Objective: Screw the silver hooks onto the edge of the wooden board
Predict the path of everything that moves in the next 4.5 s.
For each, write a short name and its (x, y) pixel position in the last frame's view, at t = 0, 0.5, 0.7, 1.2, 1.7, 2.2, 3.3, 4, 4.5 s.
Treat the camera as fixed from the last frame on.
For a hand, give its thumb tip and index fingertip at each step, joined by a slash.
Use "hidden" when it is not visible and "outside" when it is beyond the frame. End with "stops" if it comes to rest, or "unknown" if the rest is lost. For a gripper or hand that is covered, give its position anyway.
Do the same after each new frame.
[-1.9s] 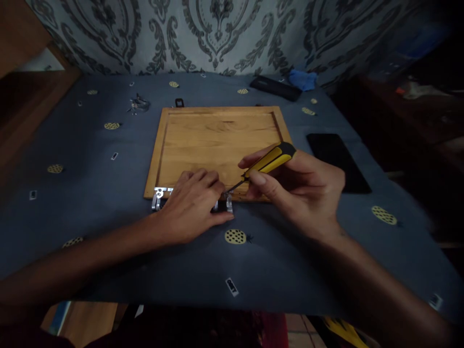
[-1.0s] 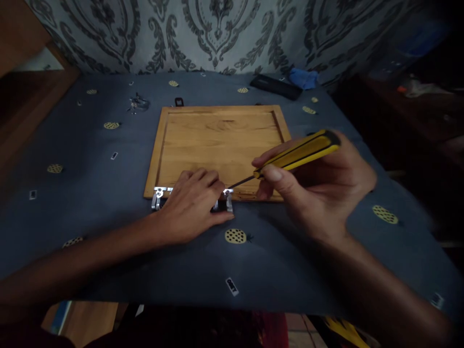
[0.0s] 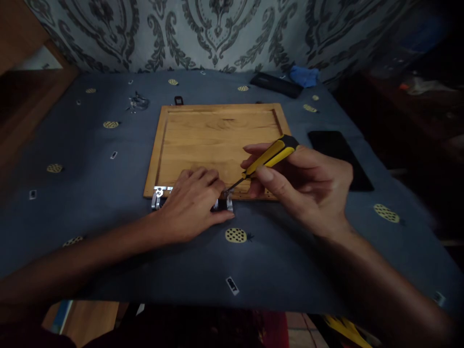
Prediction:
yellow and black screwdriver: (264, 163) (263, 163) (266, 168) (273, 165) (265, 164) (265, 168) (270, 165) (267, 165) (267, 168)
right hand: (251, 169)/(247, 160) (249, 171)/(252, 164) (243, 179)/(256, 172) (250, 172)/(267, 171) (244, 178)/(250, 161) (242, 182)/(252, 163) (242, 179)/(259, 168) (243, 182)/(249, 161) (245, 181)/(256, 167)

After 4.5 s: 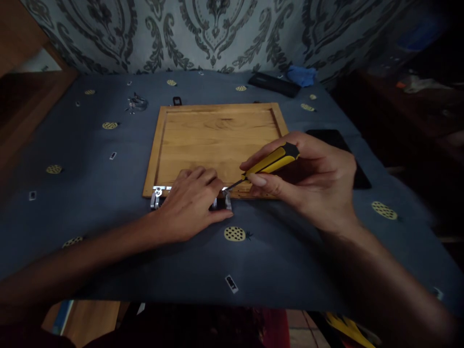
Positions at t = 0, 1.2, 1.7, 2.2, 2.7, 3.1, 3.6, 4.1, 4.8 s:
right hand: (241, 179)/(253, 165) (238, 180)/(256, 171) (240, 185)/(251, 179) (238, 181)/(248, 172) (240, 176)/(262, 167) (237, 178)/(255, 168) (240, 188)/(252, 177) (242, 184)/(246, 171) (236, 182)/(257, 176)

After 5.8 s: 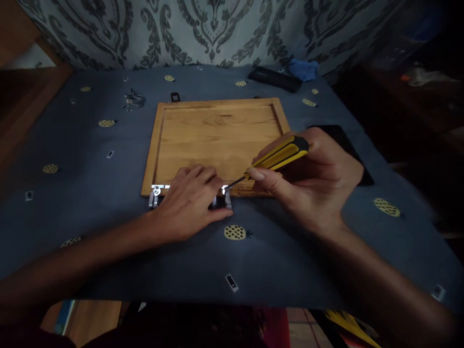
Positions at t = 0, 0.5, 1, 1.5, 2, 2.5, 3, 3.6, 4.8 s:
yellow and black screwdriver: (268, 161) (263, 168) (264, 167) (273, 160) (264, 163) (262, 167) (265, 166) (268, 161) (241, 157)
right hand: (237, 174)/(262, 167) (240, 183)/(249, 172) (237, 180)/(258, 177) (249, 164)/(263, 168) (239, 176)/(254, 166) (237, 183)/(254, 181) (242, 174)/(254, 179) (248, 169)/(253, 166) (255, 145)/(253, 131)

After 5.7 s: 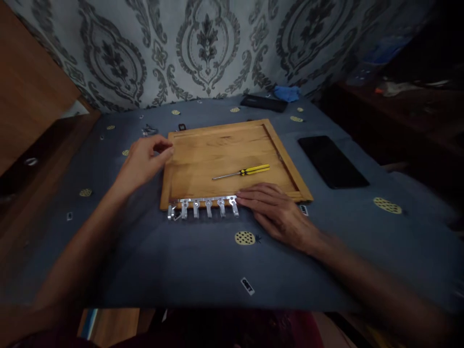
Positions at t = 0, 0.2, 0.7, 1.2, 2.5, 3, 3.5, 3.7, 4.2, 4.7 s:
small metal screw: hidden hidden hidden hidden hidden (159, 146) (220, 179) (221, 181) (217, 182) (224, 184)
left hand: (173, 150)/(174, 148) (138, 134)/(139, 134) (140, 141)/(136, 136) (146, 139)/(142, 135) (147, 149)/(143, 143) (157, 147)/(157, 148) (221, 180)/(221, 180) (221, 182)/(221, 183) (217, 182)/(217, 185) (218, 177)/(221, 177)

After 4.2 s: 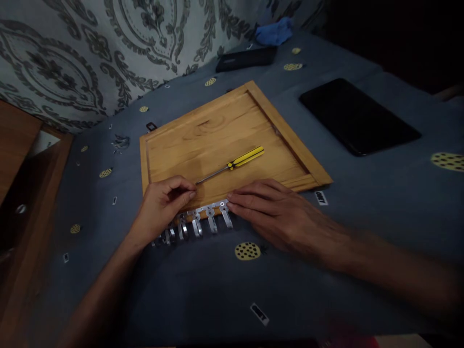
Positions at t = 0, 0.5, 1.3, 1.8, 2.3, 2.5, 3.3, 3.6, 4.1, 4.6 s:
small metal screw: (196, 190) (204, 192) hidden hidden hidden (214, 189) (214, 190) (214, 190) (215, 187) (229, 206)
left hand: (196, 191)/(197, 193) (194, 186)/(199, 184) (237, 237)/(218, 204) (201, 196)/(208, 198) (210, 192)/(210, 201) (213, 191)/(214, 195) (234, 229)/(218, 207) (231, 228)/(219, 208) (232, 229)/(218, 208) (233, 227)/(221, 205)
right hand: (245, 213)/(226, 208) (247, 213)/(227, 207) (243, 214)/(223, 209) (245, 214)/(224, 210) (244, 212)/(223, 209) (244, 213)/(224, 208) (244, 214)/(225, 211) (228, 186)/(215, 185) (221, 185)/(218, 188) (232, 206)/(236, 211)

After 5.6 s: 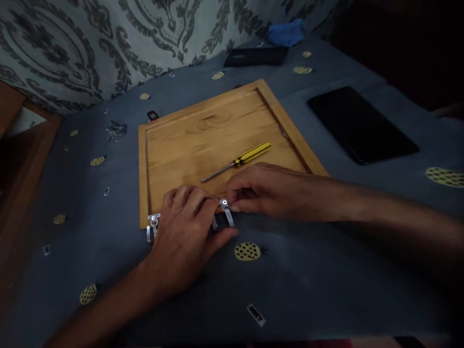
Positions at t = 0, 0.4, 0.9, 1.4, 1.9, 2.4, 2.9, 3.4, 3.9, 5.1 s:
left hand: (235, 227)/(224, 205) (233, 228)/(219, 207) (234, 228)/(218, 209) (235, 229)/(220, 207) (237, 225)/(224, 205) (223, 202)/(229, 207) (223, 205)/(229, 204) (236, 226)/(226, 205) stops
right hand: (228, 205)/(237, 214) (219, 208)/(235, 213) (231, 199)/(236, 203) (243, 214)/(230, 208) (246, 221)/(229, 214) (246, 217)/(231, 212) (245, 218)/(232, 212) (246, 220)/(231, 214) (243, 210)/(228, 204) (231, 211)/(226, 210)

